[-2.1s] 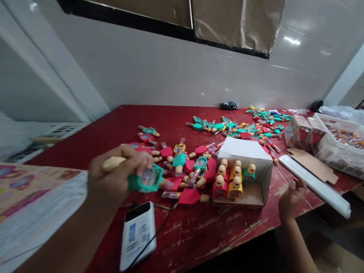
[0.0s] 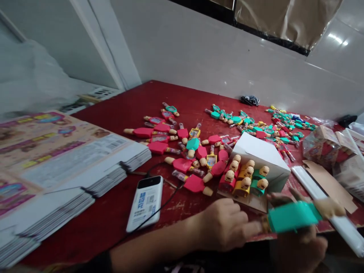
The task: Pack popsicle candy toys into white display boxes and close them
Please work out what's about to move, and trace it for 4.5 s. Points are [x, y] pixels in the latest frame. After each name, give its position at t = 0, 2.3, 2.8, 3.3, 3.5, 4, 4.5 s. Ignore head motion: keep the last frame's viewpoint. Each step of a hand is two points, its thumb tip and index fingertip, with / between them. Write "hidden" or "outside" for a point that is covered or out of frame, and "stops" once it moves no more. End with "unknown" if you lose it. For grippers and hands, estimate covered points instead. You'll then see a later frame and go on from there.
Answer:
green popsicle candy toy: [295, 216] [260, 193] stops
yellow popsicle candy toy: [212, 160] hidden hidden [330, 234] [300, 193] [278, 187] [278, 191]

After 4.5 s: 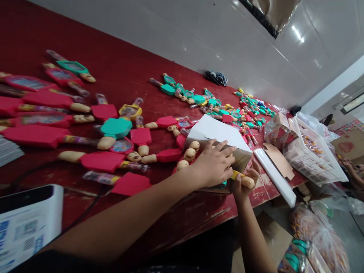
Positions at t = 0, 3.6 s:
yellow popsicle candy toy: [240, 178] [235, 171]
left hand: [230, 167]/[231, 163] [201, 106]/[203, 98]
right hand: [240, 171]/[245, 170] [247, 178]/[255, 173]

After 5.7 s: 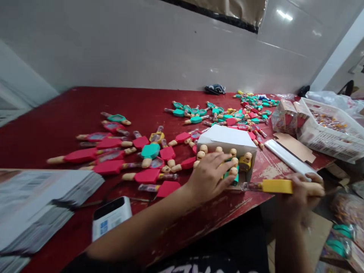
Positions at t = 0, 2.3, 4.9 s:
popsicle toy display box: [226, 155] [226, 155] [230, 178]
yellow popsicle candy toy: [277, 187] [248, 164] hidden
yellow popsicle candy toy: [156, 137] [248, 192] hidden
left hand: [235, 178]/[236, 167] [245, 206]/[244, 173] [198, 191]/[199, 187]
right hand: [289, 175]/[299, 177] [279, 218]/[270, 190] [256, 204]/[258, 205]

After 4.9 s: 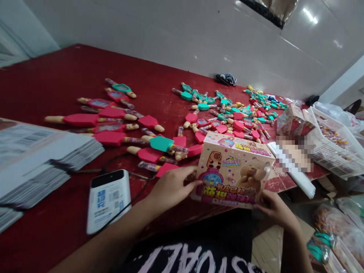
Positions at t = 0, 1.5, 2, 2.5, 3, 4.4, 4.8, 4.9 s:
popsicle toy display box: [233, 173] [234, 159] [238, 148] [241, 152] [237, 156] stops
clear plastic bag: hidden hidden hidden hidden [289, 166] [230, 196] [210, 201] [217, 198]
left hand: [201, 180]/[202, 176] [202, 170]/[198, 172] [233, 144]/[240, 130] [235, 150]/[234, 139] [236, 152]/[237, 137] unknown
right hand: [254, 202]/[255, 203] [249, 178]/[249, 184] [250, 138]/[251, 131] [283, 152]/[289, 150] [288, 166]/[291, 169] [206, 218]/[231, 187] [215, 229]/[216, 200] [229, 221]/[224, 200]

